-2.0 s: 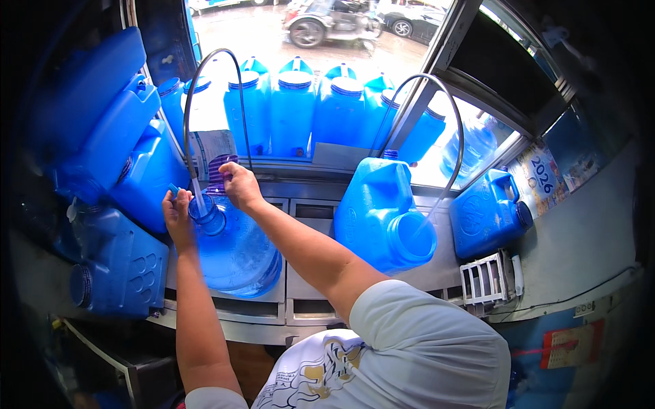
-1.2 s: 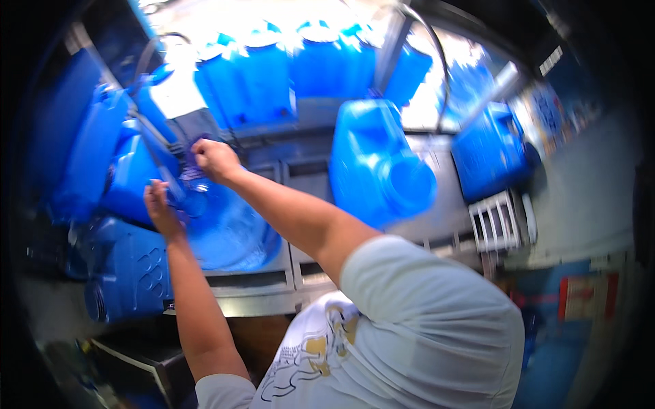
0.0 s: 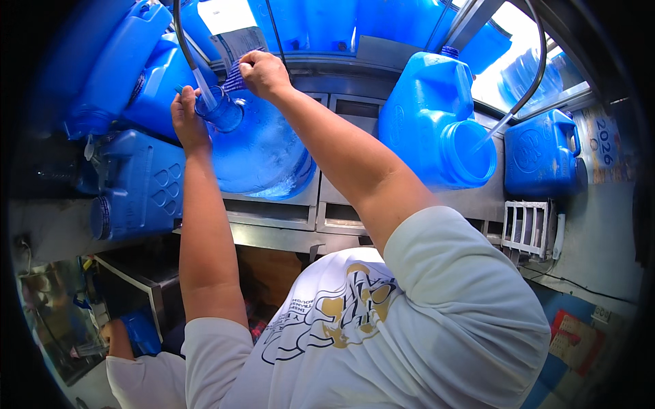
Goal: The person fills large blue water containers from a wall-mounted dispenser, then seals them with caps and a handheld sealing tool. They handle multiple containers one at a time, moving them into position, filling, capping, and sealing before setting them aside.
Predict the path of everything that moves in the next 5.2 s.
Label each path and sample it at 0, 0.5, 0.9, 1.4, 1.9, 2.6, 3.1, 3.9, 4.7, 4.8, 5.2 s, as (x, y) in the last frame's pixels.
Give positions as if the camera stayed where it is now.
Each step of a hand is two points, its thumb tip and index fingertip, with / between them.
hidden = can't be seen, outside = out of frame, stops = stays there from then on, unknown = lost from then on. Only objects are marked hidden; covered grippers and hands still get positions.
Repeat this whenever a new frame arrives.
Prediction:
small blue bottle cap: (181, 90) (185, 91) (185, 102) (239, 115) (243, 137) (251, 139) (255, 137) hidden (269, 134) (273, 133) (213, 147)
purple printed plastic seal sleeve: (235, 76) (312, 140) (428, 232) (466, 168) hidden hidden hidden hidden hidden hidden (451, 201)
left hand: (183, 89)/(191, 89) (181, 87)/(193, 87) (168, 96)/(184, 90) (256, 112)/(230, 112) (258, 135)/(230, 129) (269, 137)/(237, 129) (272, 136)/(239, 127) unknown
right hand: (241, 65)/(242, 64) (321, 138)/(317, 145) (431, 229)/(430, 227) (471, 158)/(466, 156) (432, 103)/(422, 90) (419, 91)/(413, 86) (431, 104)/(424, 95) (413, 104)/(416, 95) (423, 106)/(425, 99) (434, 112)/(437, 103) (459, 194)/(454, 192)

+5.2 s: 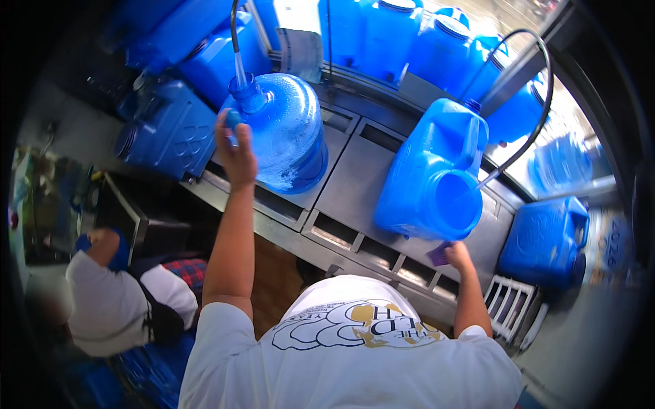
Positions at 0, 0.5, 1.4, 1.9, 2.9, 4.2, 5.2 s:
small blue bottle cap: (232, 122) (217, 90) stops
purple printed plastic seal sleeve: (439, 255) (335, 122) hidden hidden (342, 95) (344, 97) (346, 99)
left hand: (243, 124)/(229, 112) (222, 90)/(215, 88) (221, 95)/(215, 91) (222, 92)/(217, 90) (223, 90)/(221, 87) (221, 89)/(222, 89) (224, 91)/(217, 86)
right hand: (448, 250)/(445, 247) (339, 120)/(339, 111) (349, 103)/(351, 102) (344, 100)/(342, 89) (342, 99)/(345, 90) (347, 98)/(346, 90) (347, 100)/(347, 95)

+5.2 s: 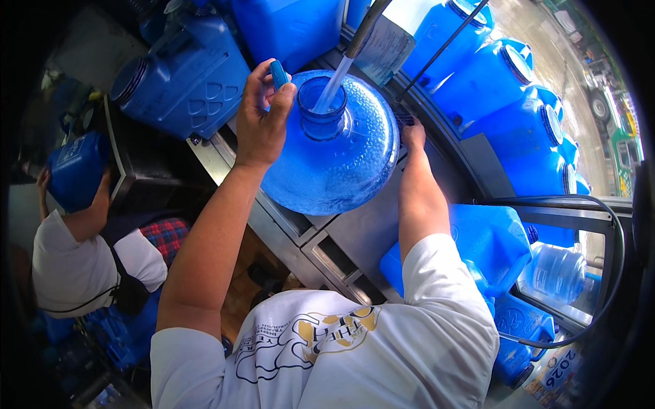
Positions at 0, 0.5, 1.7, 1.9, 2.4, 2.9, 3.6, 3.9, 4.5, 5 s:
left hand: (289, 84)/(279, 64) (290, 83)/(283, 68) (291, 87)/(284, 74) (292, 86)/(284, 71) (294, 84)/(286, 70) (294, 85)/(286, 70) (301, 85)/(290, 69) (303, 85)/(290, 69) (301, 85)/(291, 71) (298, 85)/(289, 70)

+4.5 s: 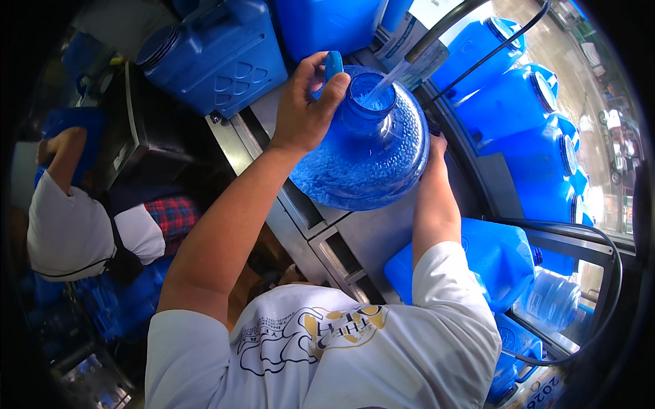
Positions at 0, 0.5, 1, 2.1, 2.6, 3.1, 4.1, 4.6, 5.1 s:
small blue bottle cap: (334, 65) (333, 65) (332, 65) (334, 64) (332, 62) (332, 63) (332, 64) (334, 64) (315, 44)
purple printed plastic seal sleeve: (434, 129) hidden hidden (433, 134) (432, 136) (429, 138) (424, 140) (427, 143) (440, 193)
left hand: (348, 76)/(336, 61) (345, 76)/(334, 60) (343, 76)/(335, 61) (346, 77)/(335, 62) (343, 73)/(333, 60) (345, 74)/(333, 61) (339, 75)/(332, 62) (336, 73)/(335, 61) (324, 67)/(325, 40)
right hand: (426, 133)/(436, 129) (425, 138)/(435, 131) (423, 138)/(430, 129) (424, 133)/(430, 129) (423, 140)/(429, 132) (420, 141)/(431, 133) (419, 144)/(431, 136) (425, 146)/(429, 142) (459, 175)/(451, 179)

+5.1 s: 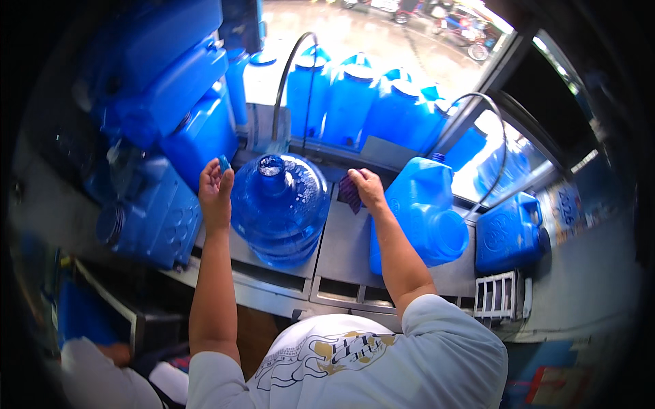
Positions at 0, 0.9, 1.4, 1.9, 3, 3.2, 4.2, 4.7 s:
small blue bottle cap: (223, 164) (275, 166) (276, 166) (277, 164) (270, 165) stops
purple printed plastic seal sleeve: (350, 191) (311, 187) (311, 189) (349, 239) (283, 187) (300, 188) (306, 231) (286, 254)
left hand: (237, 173)/(224, 159) (279, 151)/(282, 154) (274, 152)/(279, 152) (292, 170)/(285, 155) (269, 205)/(269, 200) (258, 197)/(271, 190) (275, 236)/(281, 222) (257, 232)/(268, 236)
right hand: (350, 171)/(349, 178) (285, 158)/(290, 165) (281, 159)/(290, 165) (352, 224)/(354, 213) (295, 195)/(299, 188) (299, 191)/(302, 182) (296, 224)/(289, 210) (302, 234)/(298, 237)

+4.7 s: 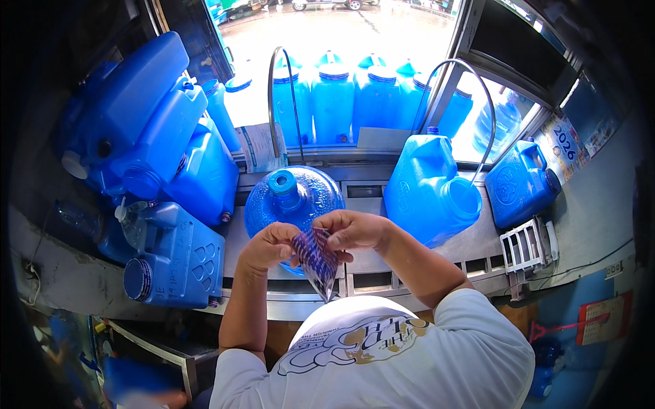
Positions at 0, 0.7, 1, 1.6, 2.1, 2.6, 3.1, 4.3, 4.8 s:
purple printed plastic seal sleeve: (317, 260) (265, 189) (270, 179) (268, 176) (274, 166) (283, 177) (284, 187) (284, 187) (250, 211)
round translucent blue water bottle: (293, 213) (293, 213) (293, 213) (293, 213) (293, 213) (293, 226) (297, 218) (366, 227) (358, 226)
left hand: (285, 247)/(297, 248) (253, 180)/(262, 181) (254, 184)/(266, 188) (260, 178)/(264, 178) (289, 187)/(276, 178) (300, 196)/(275, 168) (243, 206)/(250, 192) (346, 212)/(301, 176) (321, 196)/(287, 188)
right hand: (329, 237)/(325, 241) (267, 169)/(278, 177) (271, 169)/(278, 177) (277, 166)/(286, 174) (295, 170)/(290, 168) (303, 188)/(301, 172) (313, 185)/(317, 170) (442, 264)/(444, 258) (440, 209)/(439, 200)

